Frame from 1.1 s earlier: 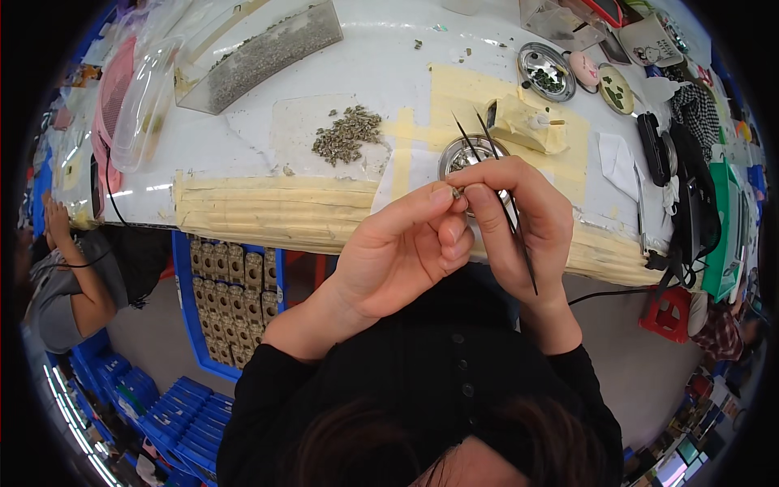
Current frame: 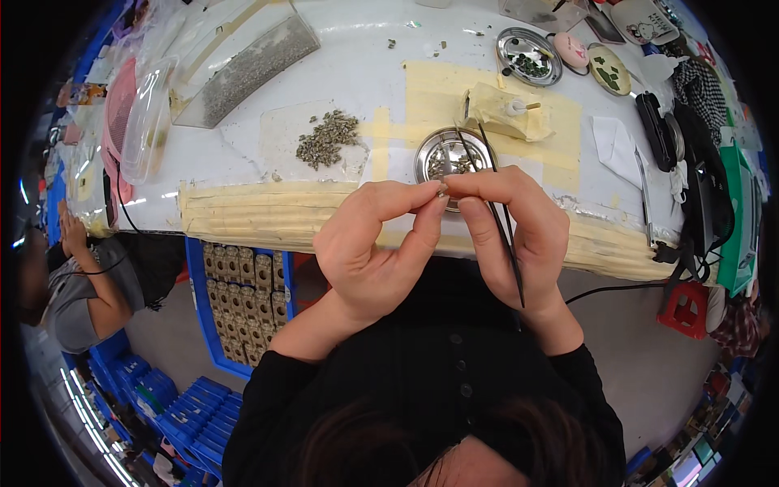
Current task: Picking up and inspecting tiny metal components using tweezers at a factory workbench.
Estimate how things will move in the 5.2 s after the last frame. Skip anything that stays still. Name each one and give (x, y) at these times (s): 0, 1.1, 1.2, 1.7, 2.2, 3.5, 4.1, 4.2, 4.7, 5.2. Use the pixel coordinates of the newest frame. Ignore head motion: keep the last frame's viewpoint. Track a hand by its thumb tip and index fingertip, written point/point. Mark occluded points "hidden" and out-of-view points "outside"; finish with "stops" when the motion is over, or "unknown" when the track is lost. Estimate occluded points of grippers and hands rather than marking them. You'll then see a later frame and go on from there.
black tweezers: (502, 214) (535, 226) (539, 223) (531, 223) (530, 230) (558, 228) (590, 220) (574, 224) (531, 235) (531, 238)
tiny metal component: (443, 187) (474, 192) (470, 195) (484, 216) (484, 218) (464, 206) (455, 173) (464, 183) (483, 202) (475, 203)
left hand: (432, 203)/(427, 184) (459, 208)/(455, 186) (459, 208)/(455, 190) (468, 214)/(481, 209) (464, 211)/(480, 213) (450, 211)/(455, 204) (443, 181)/(443, 173) (451, 189)/(452, 178) (467, 209)/(469, 199) (461, 209)/(464, 199)
right hand: (461, 197)/(458, 181) (492, 210)/(498, 185) (497, 208)/(503, 181) (490, 217)/(493, 199) (489, 220)/(489, 198) (517, 214)/(522, 187) (562, 202)/(561, 187) (543, 205)/(544, 189) (491, 221)/(492, 189) (496, 236)/(479, 195)

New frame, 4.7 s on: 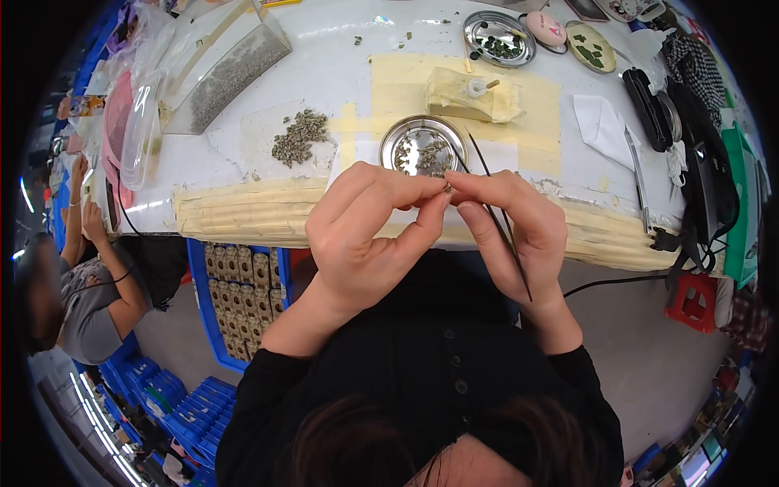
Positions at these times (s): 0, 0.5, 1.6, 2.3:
black tweezers: (502, 220) (498, 223) (588, 216) (592, 215)
left hand: (432, 196)/(430, 185) (426, 197)/(423, 185) (299, 136)/(291, 125) (322, 138)/(318, 136)
right hand: (459, 208)/(454, 174) (460, 222)/(440, 181) (573, 182)/(577, 178) (581, 183)/(587, 172)

